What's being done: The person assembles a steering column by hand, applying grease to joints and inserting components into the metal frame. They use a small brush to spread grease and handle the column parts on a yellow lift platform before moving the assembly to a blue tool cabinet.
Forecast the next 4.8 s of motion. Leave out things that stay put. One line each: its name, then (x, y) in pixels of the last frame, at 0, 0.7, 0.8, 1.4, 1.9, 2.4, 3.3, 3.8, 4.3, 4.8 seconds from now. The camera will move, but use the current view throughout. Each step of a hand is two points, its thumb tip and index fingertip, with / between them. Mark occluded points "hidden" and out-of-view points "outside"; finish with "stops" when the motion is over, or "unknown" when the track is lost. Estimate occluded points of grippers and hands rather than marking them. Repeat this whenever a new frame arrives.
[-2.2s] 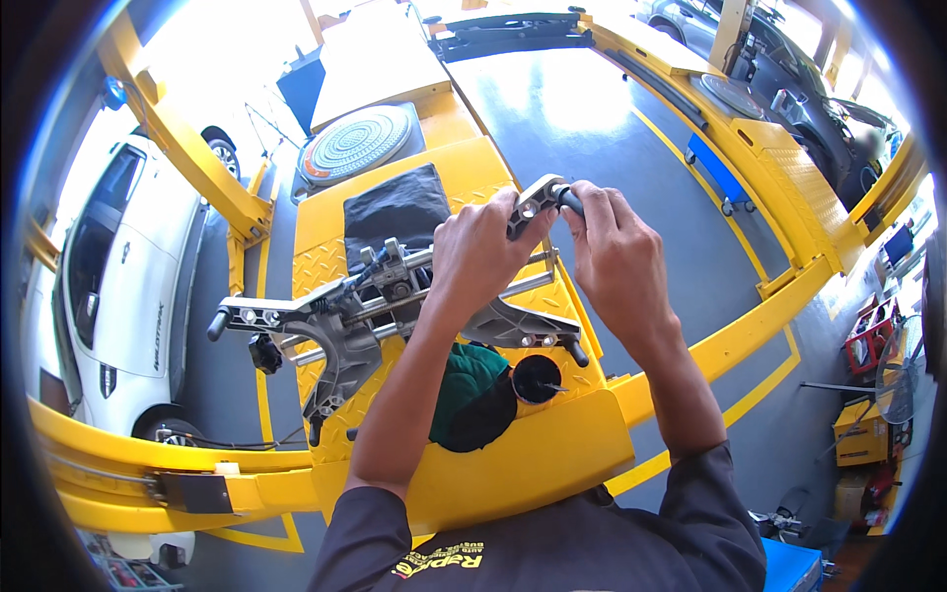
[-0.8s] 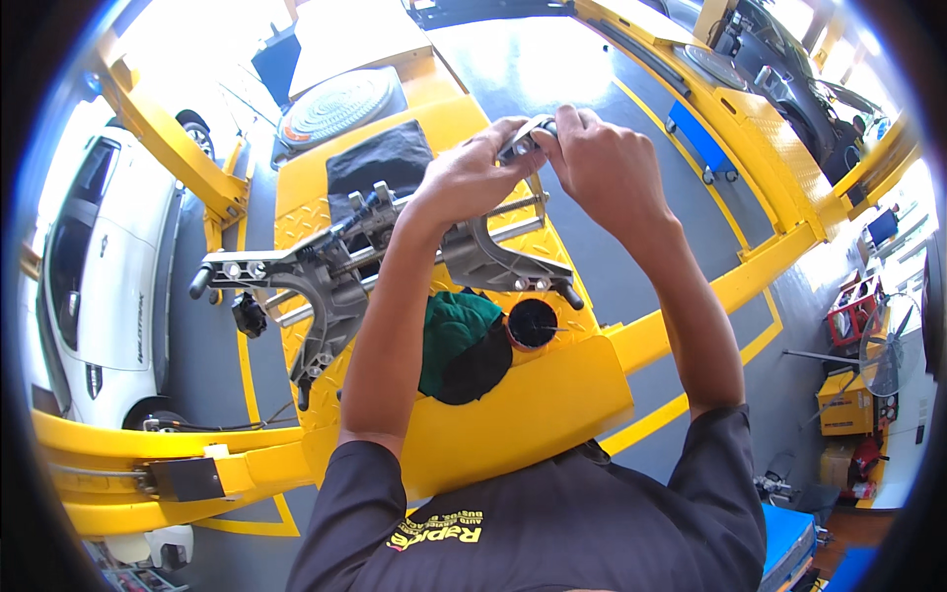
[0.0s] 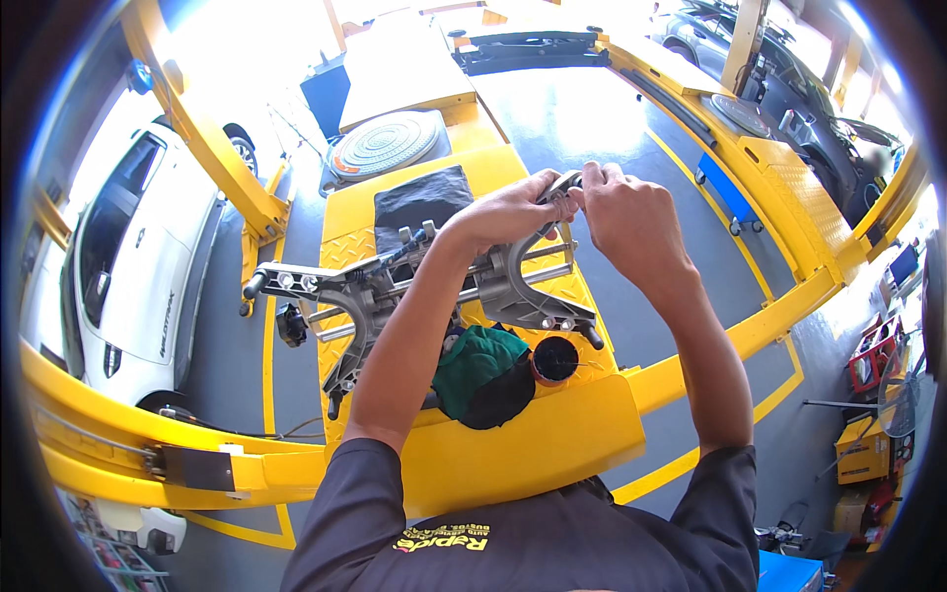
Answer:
left hand: (584, 205)/(571, 197) (576, 209)/(566, 197) (577, 210)/(567, 199) (583, 207)/(561, 187) (585, 209)/(564, 183) (582, 210)/(565, 186) (577, 210)/(562, 184) (553, 197)/(526, 155) (584, 311)/(591, 288) (567, 338)/(560, 304)
right hand: (585, 191)/(600, 187) (583, 196)/(594, 191) (585, 197)/(595, 192) (586, 194)/(590, 186) (586, 195)/(592, 186) (586, 195)/(592, 187) (575, 193)/(590, 179) (596, 319)/(610, 333) (577, 329)/(591, 343) (575, 328)/(591, 342)

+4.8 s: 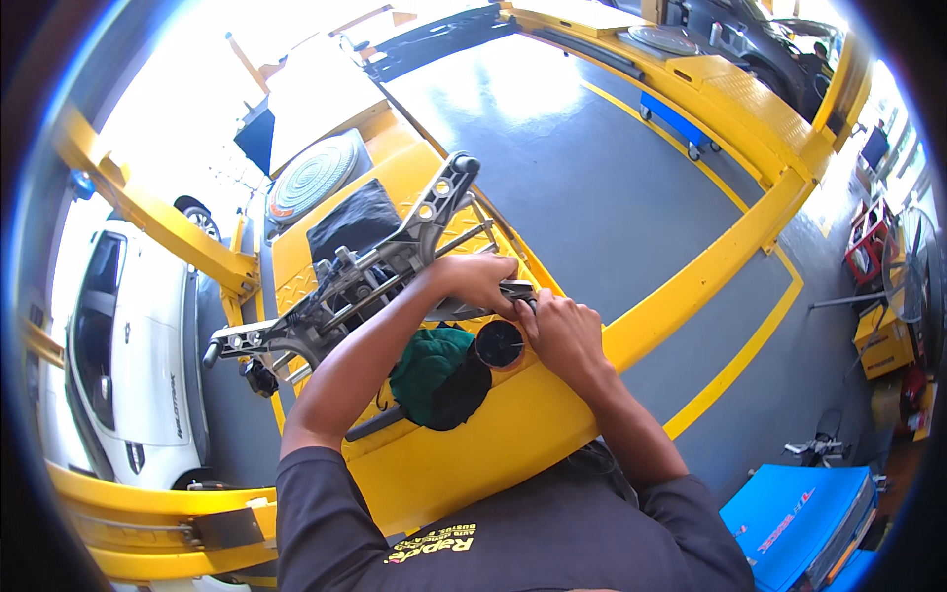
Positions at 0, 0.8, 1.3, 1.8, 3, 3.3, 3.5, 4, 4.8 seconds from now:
black-handled metal clamp pin: (530, 302) (537, 299) (540, 299) (496, 363) (438, 351) stops
flat black grease applicator strip: (512, 346) (512, 346) (512, 346) hidden (512, 323) (519, 317) (510, 326) (496, 331) (493, 338)
left hand: (515, 316)/(503, 283) (513, 311)/(502, 281) (508, 294)/(506, 251) (514, 383)/(518, 337) (457, 354)/(455, 335) (455, 351)/(445, 326) (457, 351)/(440, 327) (457, 352)/(439, 331) (460, 355)/(443, 334)
right hand: (519, 304)/(543, 313) (531, 305)/(557, 317) (545, 304)/(544, 327) (515, 355)/(485, 374) (536, 304)/(533, 296) (552, 300)/(546, 294) (535, 313)/(532, 307) (519, 328)/(515, 323) (522, 343)/(512, 340)

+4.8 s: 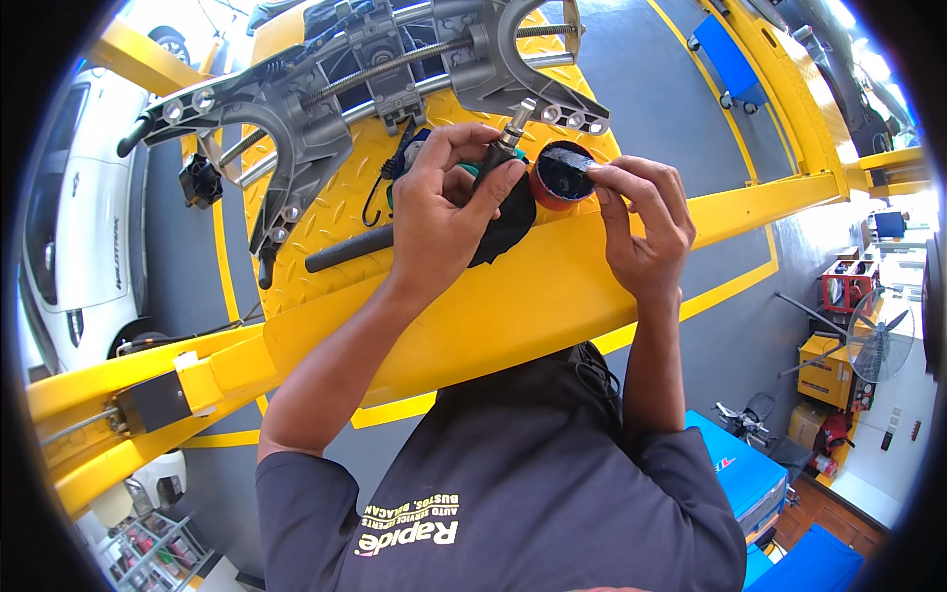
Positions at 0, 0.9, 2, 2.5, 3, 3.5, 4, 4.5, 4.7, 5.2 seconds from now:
black-handled metal clamp pin: (503, 148) (509, 146) (513, 162) (520, 178) (526, 180) (529, 181) (532, 187) (539, 192) stops
flat black grease applicator strip: (574, 160) (579, 163) (607, 170) (601, 182) (598, 185) (601, 189) (617, 182) (614, 183) (614, 182) (612, 196)
left hand: (516, 169)/(493, 138) (519, 170)/(493, 139) (525, 185)/(496, 152) (528, 195)/(516, 164) (532, 197)/(529, 165) (532, 198)/(527, 166) (535, 201)/(536, 173) (537, 206)/(542, 179) stops
right hand: (601, 181)/(597, 172) (603, 184)/(603, 173) (648, 196)/(650, 175) (648, 193)/(649, 180) (642, 191)/(644, 182) (646, 193)/(646, 183) (660, 193)/(659, 179) (666, 191)/(658, 180) (666, 190)/(657, 181) (665, 194)/(654, 187)

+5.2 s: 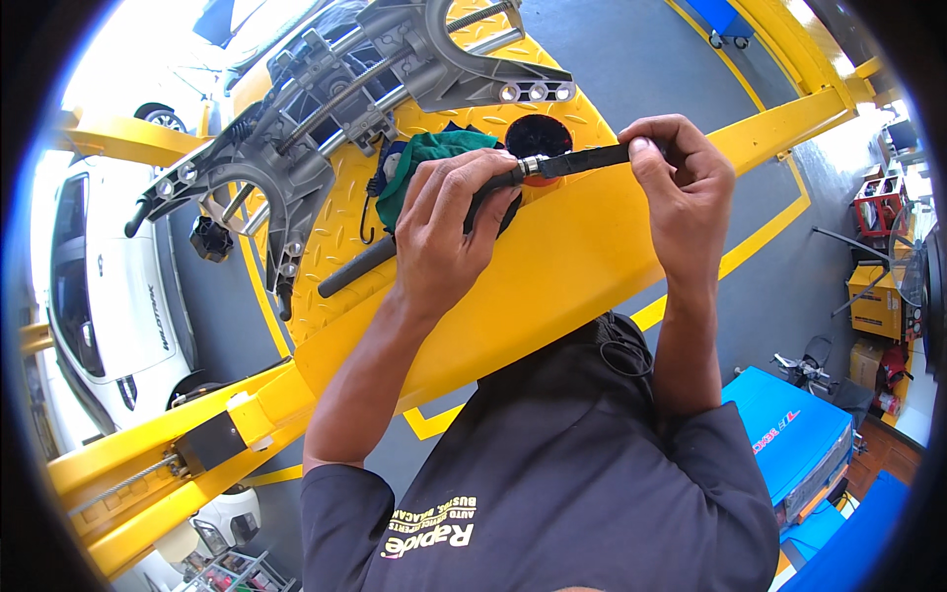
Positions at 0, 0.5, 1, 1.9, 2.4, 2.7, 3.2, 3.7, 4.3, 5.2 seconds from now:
flat black grease applicator strip: (589, 158) (584, 145) (585, 140) (579, 150) (582, 148) (582, 153) (580, 148) (582, 143) (578, 139) (575, 147)
left hand: (516, 187)/(506, 161) (515, 191)/(512, 163) (517, 195)/(511, 166) (511, 188)/(493, 159) (511, 189)/(494, 158) (509, 186)/(496, 157) (508, 185)/(489, 153) (512, 186)/(488, 157) (509, 187)/(489, 156) (503, 183)/(483, 167)
right hand: (641, 141)/(628, 138) (638, 127)/(626, 126) (651, 121)/(637, 117) (629, 138)/(624, 131) (630, 134)/(625, 129) (630, 136)/(624, 133) (630, 136)/(623, 128) (627, 137)/(623, 127) (626, 133)/(620, 123) (623, 138)/(618, 132)

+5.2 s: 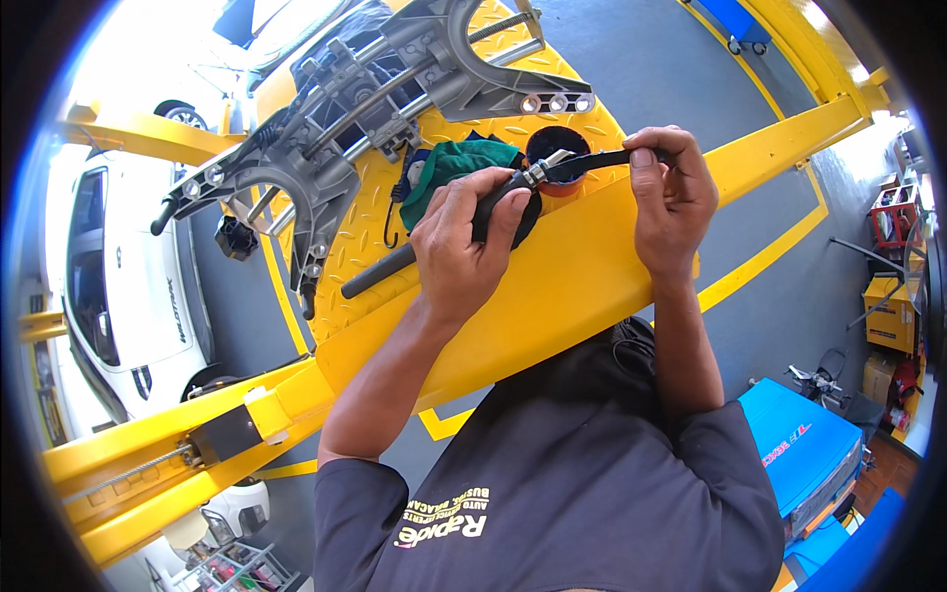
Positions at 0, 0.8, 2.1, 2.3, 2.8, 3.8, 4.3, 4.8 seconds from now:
black-handled metal clamp pin: (518, 182) (514, 180) (509, 191) (507, 194) (507, 187) (500, 184) (487, 179) (484, 159)
flat black grease applicator strip: (593, 160) (590, 165) (584, 164) (581, 174) (584, 177) (572, 173) (576, 168) (597, 145)
left hand: (524, 194)/(504, 178) (497, 174)/(506, 202) (482, 165)/(512, 211) (480, 166)/(512, 215) (472, 160)/(509, 210) (464, 161)/(501, 203) (460, 155)/(487, 189) (459, 155)/(496, 170)
right hand: (640, 151)/(635, 145) (633, 156)/(629, 148) (638, 164)/(630, 151) (639, 174)/(627, 164) (641, 175)/(632, 169) (628, 175)/(616, 165) (630, 174)/(622, 163) (641, 146)/(631, 132)

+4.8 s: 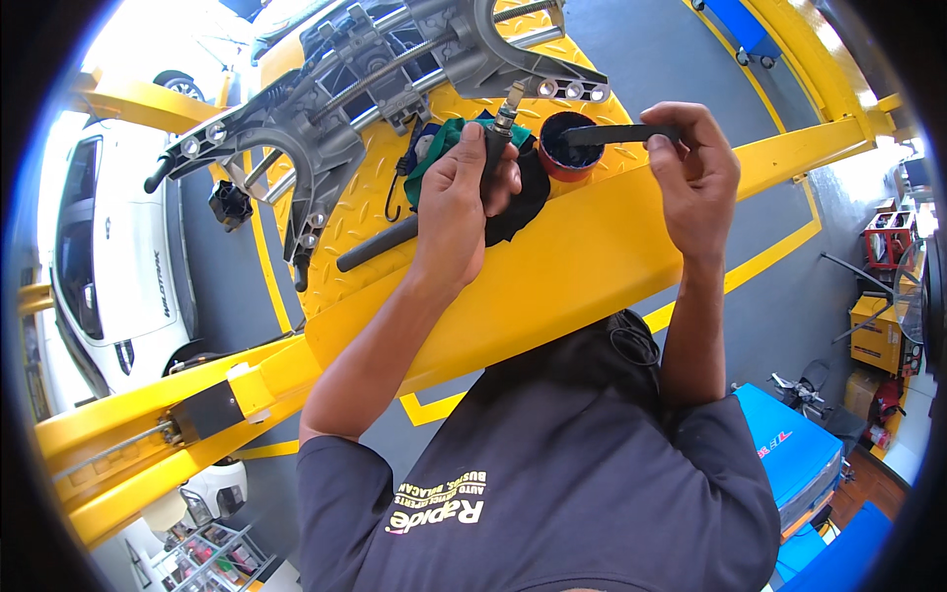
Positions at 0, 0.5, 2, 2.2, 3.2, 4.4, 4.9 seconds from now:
black-handled metal clamp pin: (497, 138) (501, 127) (533, 144) (540, 148) (624, 121) (621, 125) (614, 116)
flat black grease applicator strip: (611, 133) (595, 125) hidden hidden (599, 115) stops
left hand: (472, 130)/(507, 150) (499, 135)/(511, 129) (527, 166)/(531, 141) (534, 170)/(540, 147) (473, 144)/(488, 130) (466, 141)/(482, 129) (451, 136)/(466, 125)
right hand: (655, 139)/(646, 124) (615, 131)/(612, 118) (528, 189)/(555, 147) (530, 186)/(556, 147) (631, 137)/(631, 138) (625, 135)/(631, 139) (620, 122)/(624, 130)

